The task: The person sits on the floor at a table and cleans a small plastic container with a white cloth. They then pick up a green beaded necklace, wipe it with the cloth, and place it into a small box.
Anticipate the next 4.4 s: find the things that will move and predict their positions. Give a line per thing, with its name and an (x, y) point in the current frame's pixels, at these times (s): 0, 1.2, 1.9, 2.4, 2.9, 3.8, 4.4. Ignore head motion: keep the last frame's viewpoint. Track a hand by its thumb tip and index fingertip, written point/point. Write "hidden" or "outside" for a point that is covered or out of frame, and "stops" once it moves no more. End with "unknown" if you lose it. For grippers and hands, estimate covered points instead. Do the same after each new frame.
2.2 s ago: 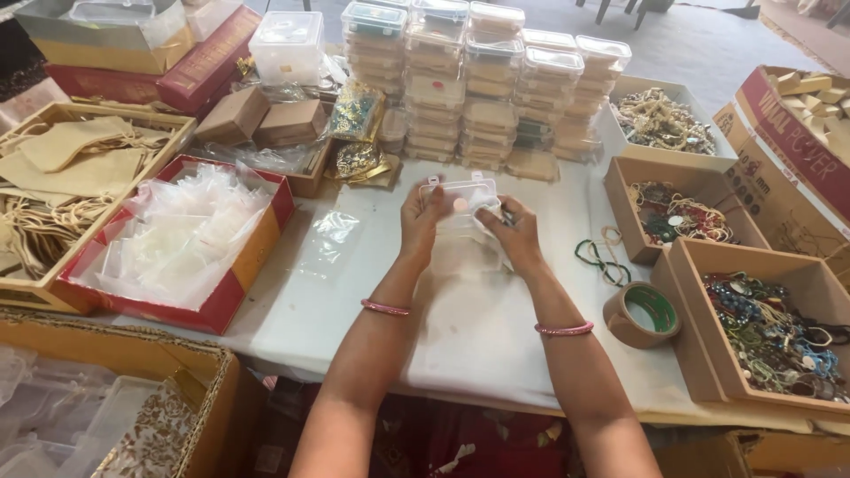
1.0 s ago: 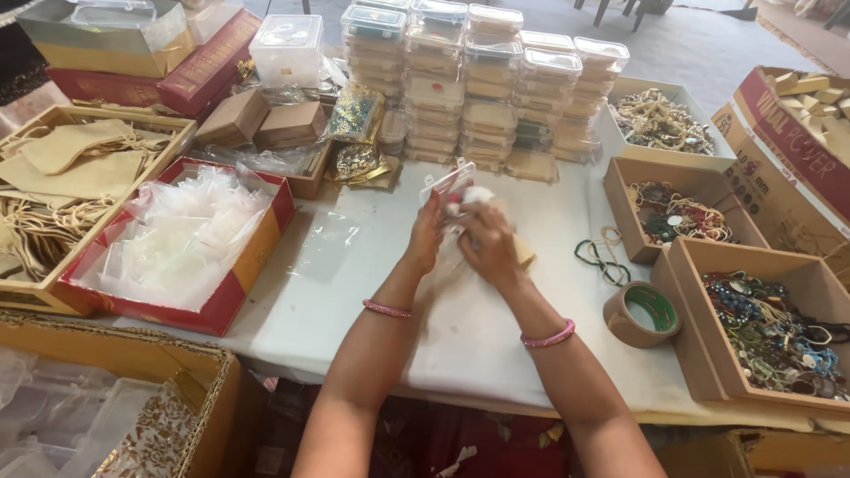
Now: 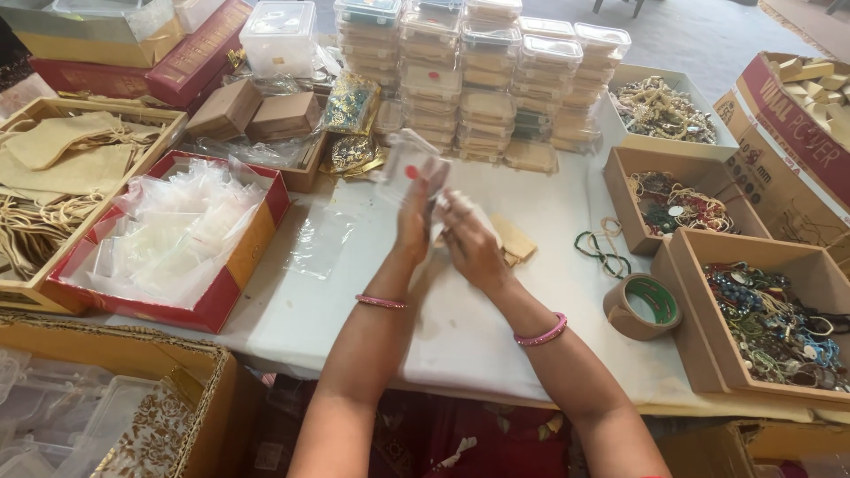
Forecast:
small clear plastic container with red sticker: (413, 170) (437, 166) (476, 179) (479, 188) (459, 188) (463, 186) (470, 186)
white cloth: (465, 210) (451, 208) (472, 192) (481, 186) (514, 187) (453, 219) (464, 212)
left hand: (420, 179)/(432, 158) (449, 187)/(446, 166) (440, 192)/(473, 183) (457, 197)/(482, 191) (470, 200)/(473, 179) (424, 187)/(466, 172) (446, 188)/(476, 179)
right hand: (451, 231)/(445, 204) (452, 224)/(452, 188) (458, 219)/(465, 184) (474, 212)/(495, 180) (500, 203)/(505, 179) (454, 232)/(445, 206) (461, 221)/(457, 202)

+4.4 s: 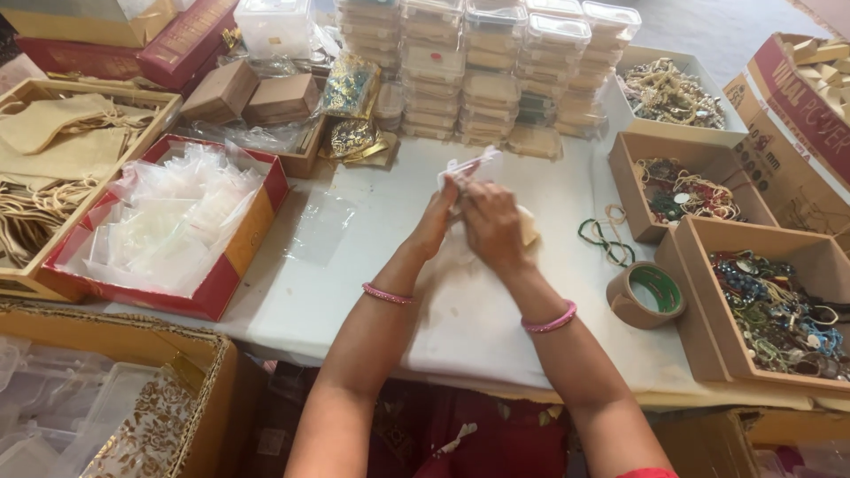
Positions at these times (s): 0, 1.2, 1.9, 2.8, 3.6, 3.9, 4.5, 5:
small clear plastic container with red sticker: (470, 173) (456, 182) (419, 173) (454, 171) (412, 172) (421, 179) (457, 198) (462, 206)
white cloth: (465, 199) (458, 190) (434, 195) (458, 207) (571, 202) stops
beige fabric pouch: (527, 231) (527, 231) (527, 231) (527, 231) (527, 231) (491, 225) (439, 225) (457, 216)
left hand: (445, 176)/(476, 166) (430, 171)/(471, 166) (378, 158)/(418, 143) (446, 186)/(463, 182) (403, 175)/(409, 162) (406, 177)/(395, 171) (432, 186)/(423, 187) (451, 240)/(442, 203)
right hand: (461, 209)/(457, 189) (455, 220)/(448, 192) (450, 224)/(449, 200) (435, 241)/(459, 200) (503, 203)/(526, 181) (488, 237)/(494, 217) (459, 228)/(454, 219) (475, 231)/(474, 215)

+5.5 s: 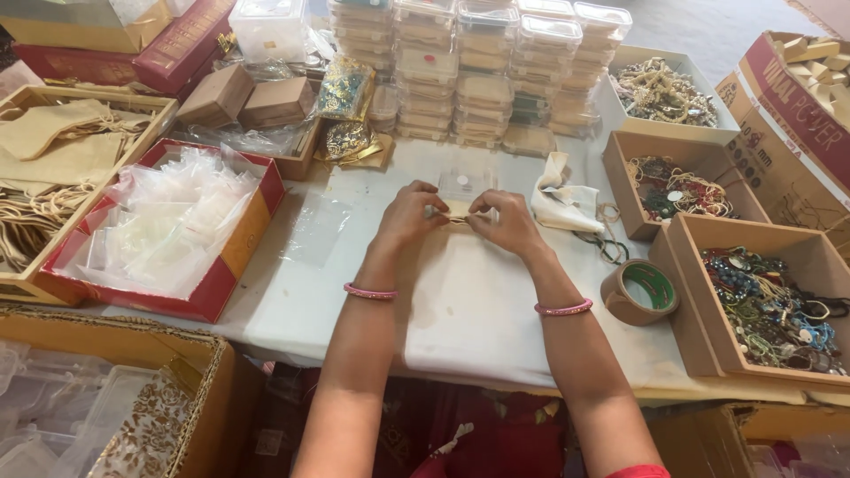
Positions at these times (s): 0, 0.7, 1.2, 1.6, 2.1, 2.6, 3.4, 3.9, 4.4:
small clear plastic container with red sticker: (461, 199) (471, 209) (467, 217) (464, 220) (460, 221) (482, 158) (540, 116) stops
beige fabric pouch: (457, 211) (472, 220) (469, 218) (466, 223) (462, 223) (480, 158) (539, 118) stops
left hand: (445, 221)/(445, 210) (454, 228)/(447, 224) (457, 256)/(451, 174) (457, 252)/(452, 206) (460, 248)/(454, 196) (467, 185)/(444, 152) (474, 201)/(455, 196) (474, 209)/(461, 194) (466, 209)/(442, 192)
right hand: (472, 216)/(475, 210) (498, 196)/(505, 176) (513, 189)/(489, 196) (473, 210)/(476, 209) (468, 232)/(463, 212) (495, 188)/(491, 172) (535, 132)/(542, 118) (631, 113)/(643, 99) (662, 198)/(663, 180)

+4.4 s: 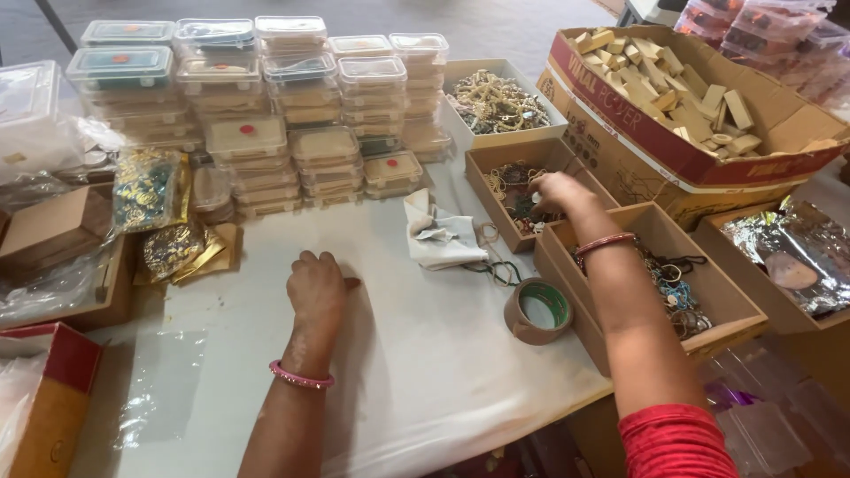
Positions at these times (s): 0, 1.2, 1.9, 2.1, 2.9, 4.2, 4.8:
white cloth: (441, 236) (441, 236) (441, 236) (441, 236) (404, 226) (441, 221) (408, 247)
green beaded necklace: (497, 271) (497, 271) (497, 271) (497, 271) (381, 296) (364, 281) (363, 273)
peach beaded necklace: (486, 235) (486, 235) (486, 235) (468, 246) (377, 297) (465, 303) (465, 303)
tangled bunch of greenish bead strands: (526, 202) (559, 183) (524, 209) (531, 232) stops
left hand: (357, 281)/(324, 271) (358, 285)/(326, 275) (353, 283)/(341, 273) (353, 281)/(343, 273) (352, 298)/(344, 288) (311, 286)/(305, 285) (309, 290)/(305, 287)
right hand: (538, 211)/(533, 193) (587, 125)/(576, 129) (526, 208)/(528, 202) (489, 240)/(481, 233) (390, 255)/(392, 233) (438, 250)/(432, 245) (417, 260)/(407, 257)

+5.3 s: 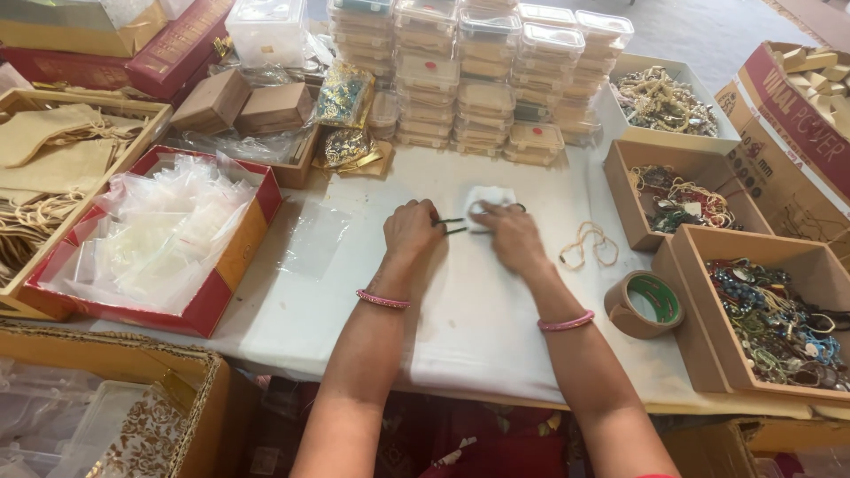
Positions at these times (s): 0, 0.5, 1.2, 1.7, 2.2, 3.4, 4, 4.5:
white cloth: (489, 206) (471, 208) (479, 199) (491, 185) (535, 200) (477, 215) (490, 202) (514, 191)
green beaded necklace: (460, 224) (500, 217) (471, 219) (464, 222) (482, 217) (516, 213) (485, 225) (485, 210)
left hand: (442, 227)/(435, 220) (442, 225)/(434, 219) (440, 220)/(432, 215) (450, 224)/(441, 217) (440, 220)/(429, 215) (466, 212)/(466, 204) (487, 233)/(480, 214) (460, 196)/(455, 196)
right hand: (500, 232)/(474, 214) (484, 235)/(452, 219) (467, 227)/(469, 212) (481, 215)/(484, 204) (523, 212)/(529, 212) (474, 230)/(471, 196) (506, 219)/(497, 190) (527, 209)/(515, 182)

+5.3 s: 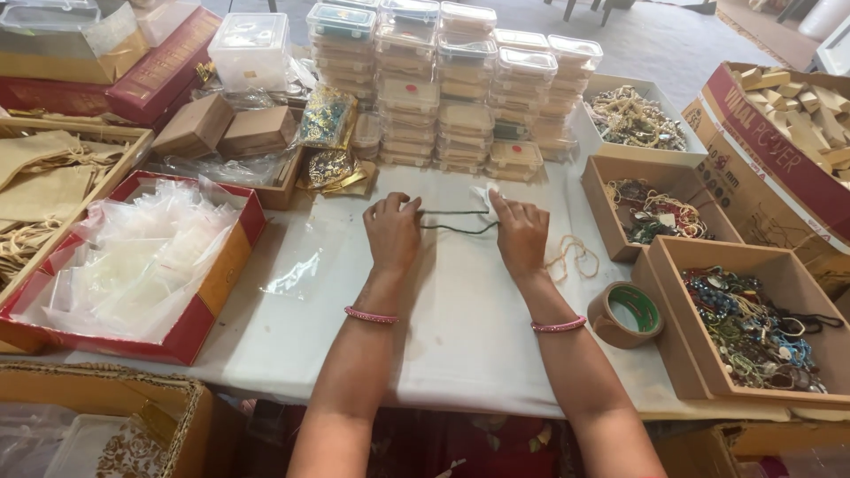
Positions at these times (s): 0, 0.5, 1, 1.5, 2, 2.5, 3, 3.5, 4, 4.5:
white cloth: (489, 202) (469, 206) (463, 213) (474, 203) (484, 204) (462, 212) (496, 206) (503, 232) (503, 219) (454, 238)
green beaded necklace: (457, 220) (458, 246) (466, 238) (460, 233) (449, 218) (452, 243) (447, 215) (420, 222) (443, 238) (446, 226)
peach beaded necklace: (572, 259) (572, 259) (572, 259) (572, 259) (572, 259) (572, 259) (572, 259) (523, 246) (478, 234) (471, 239)
left hand: (420, 215)/(419, 201) (451, 223)/(444, 222) (464, 240)/(462, 231) (449, 234)/(435, 201) (416, 209)/(413, 203) (455, 231)/(451, 226) (389, 202)/(398, 206) (451, 231)/(449, 216) (478, 269)/(486, 255) (445, 231)/(450, 223)
right hand: (503, 214)/(492, 191) (486, 222)/(473, 201) (478, 229)/(463, 206) (496, 216)/(483, 196) (495, 215)/(482, 196) (477, 228)/(457, 207) (511, 221)/(505, 195) (518, 228)/(512, 205) (526, 227)/(516, 205) (449, 249)/(450, 209)

